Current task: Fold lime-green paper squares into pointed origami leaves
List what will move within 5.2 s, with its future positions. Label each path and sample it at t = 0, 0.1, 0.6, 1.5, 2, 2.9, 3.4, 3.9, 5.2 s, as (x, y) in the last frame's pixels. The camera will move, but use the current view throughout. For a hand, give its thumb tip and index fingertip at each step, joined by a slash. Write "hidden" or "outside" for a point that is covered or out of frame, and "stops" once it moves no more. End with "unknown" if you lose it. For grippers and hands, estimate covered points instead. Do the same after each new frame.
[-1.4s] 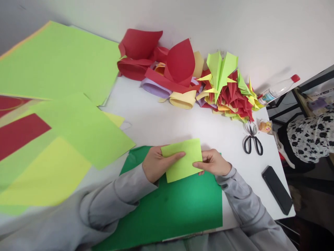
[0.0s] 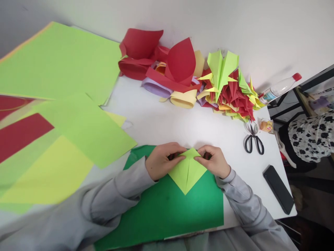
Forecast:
folded lime-green origami paper: (187, 171) (187, 171) (187, 172) (193, 173) (193, 166) (193, 165) (194, 166) stops
left hand: (185, 155)/(188, 155) (184, 155)/(186, 155) (183, 152)/(184, 157) (189, 175)/(193, 171) (194, 173)/(197, 162) (195, 172)/(191, 162) (190, 171)/(192, 163) stops
right hand: (194, 158)/(197, 157) (195, 157)/(198, 159) (196, 155)/(195, 157) (194, 163)/(195, 165) (200, 157)/(195, 155) (204, 157)/(198, 159) (207, 156)/(200, 158) (206, 155)/(203, 153) (203, 152)/(206, 150)

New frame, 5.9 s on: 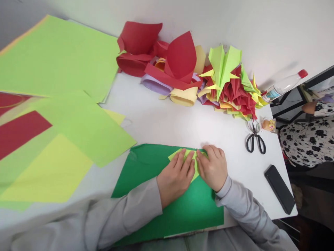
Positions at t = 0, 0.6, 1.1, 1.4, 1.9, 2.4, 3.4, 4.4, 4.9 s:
folded lime-green origami paper: (193, 165) (194, 164) (193, 167) (189, 174) (187, 185) (190, 187) (189, 197) (183, 200) (185, 199)
left hand: (192, 172)/(195, 162) (190, 171)/(193, 163) (194, 166)/(191, 160) (189, 156)/(192, 158) (192, 167)/(190, 174) (189, 168)/(181, 175) (195, 182)/(183, 186) (195, 183)/(181, 187) (198, 183)/(183, 186)
right hand: (198, 158)/(195, 152) (202, 156)/(202, 154) (195, 158)/(199, 152) (194, 162)/(200, 162) (194, 168)/(194, 176) (197, 169)/(199, 177) (192, 179)/(198, 187) (193, 185)/(210, 183) (188, 186)/(204, 186)

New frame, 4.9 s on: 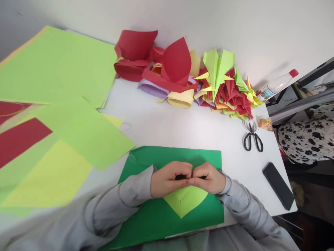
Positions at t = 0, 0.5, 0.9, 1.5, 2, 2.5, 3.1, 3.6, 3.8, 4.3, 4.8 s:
folded lime-green origami paper: (184, 198) (183, 195) (183, 194) (184, 189) (187, 183) (192, 175) (192, 175) (186, 184) (184, 189) (195, 184) (188, 190)
left hand: (196, 182)/(182, 186) (191, 176)/(184, 182) (189, 174)/(182, 181) (190, 170)/(179, 175) (190, 168)/(178, 175) (189, 161)/(175, 168) (189, 161)/(183, 165) (192, 168)/(191, 175) (193, 171)/(191, 179) (184, 164)/(175, 171) (192, 173)/(184, 180)
right hand: (187, 186)/(203, 185) (192, 178)/(194, 183) (196, 175)/(199, 179) (196, 169)/(202, 174) (200, 167)/(205, 173) (206, 160)/(209, 165) (206, 157)/(208, 163) (193, 169)/(196, 173) (193, 173)/(197, 178) (204, 168)/(208, 171) (192, 176)/(199, 178)

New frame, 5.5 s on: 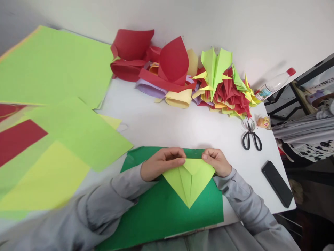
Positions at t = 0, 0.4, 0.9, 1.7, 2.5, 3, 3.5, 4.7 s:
folded lime-green origami paper: (189, 179) (184, 177) (186, 177) (190, 163) (194, 149) (193, 148) (193, 149) (199, 164)
left hand: (187, 163)/(182, 164) (187, 159)/(185, 161) (188, 157)/(180, 166) (179, 151)/(181, 163) (187, 157)/(178, 166) (187, 159)/(181, 164) (188, 158)/(184, 163) (180, 170)/(194, 158)
right hand: (201, 156)/(206, 164) (197, 170)/(197, 161) (195, 163)/(199, 167) (204, 151)/(204, 156) (210, 148)/(207, 155) (206, 151)/(202, 152) (201, 158)/(199, 150) (201, 156)/(204, 143)

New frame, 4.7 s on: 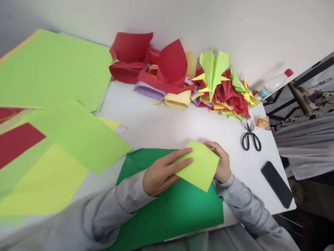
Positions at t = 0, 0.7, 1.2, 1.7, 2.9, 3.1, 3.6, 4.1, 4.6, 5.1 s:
folded lime-green origami paper: (198, 165) (190, 152) (191, 153) (192, 153) (194, 155) stops
left hand: (180, 172)/(193, 160) (186, 166)/(187, 155) (187, 167)/(189, 157) (185, 166)/(190, 161) (182, 162)/(182, 166) (182, 161)/(182, 167) (176, 168)/(178, 174) (176, 174)/(182, 177) (177, 178)/(186, 178) (179, 182)/(188, 180)
right hand: (201, 157)/(204, 145) (208, 160)/(196, 154) (205, 162)/(197, 160) (198, 162)/(198, 159) (210, 150)/(207, 157) (203, 157)/(205, 158) (201, 151)/(205, 155) (203, 150)/(206, 153) stops

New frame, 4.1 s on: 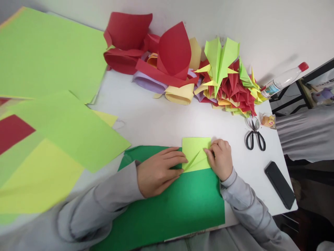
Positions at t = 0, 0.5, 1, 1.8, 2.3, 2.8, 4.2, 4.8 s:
left hand: (177, 173)/(184, 176) (178, 177)/(188, 177) (180, 181)/(189, 179) (180, 179)/(189, 181) (181, 179)/(190, 178) (181, 178)/(189, 178) (176, 176)/(192, 176) (190, 176)/(192, 178)

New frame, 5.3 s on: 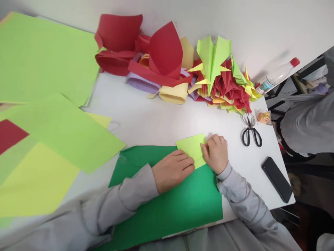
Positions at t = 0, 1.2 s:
left hand: (192, 167)/(191, 170) (192, 175)/(198, 166)
right hand: (202, 144)/(205, 147) (205, 150)/(208, 144)

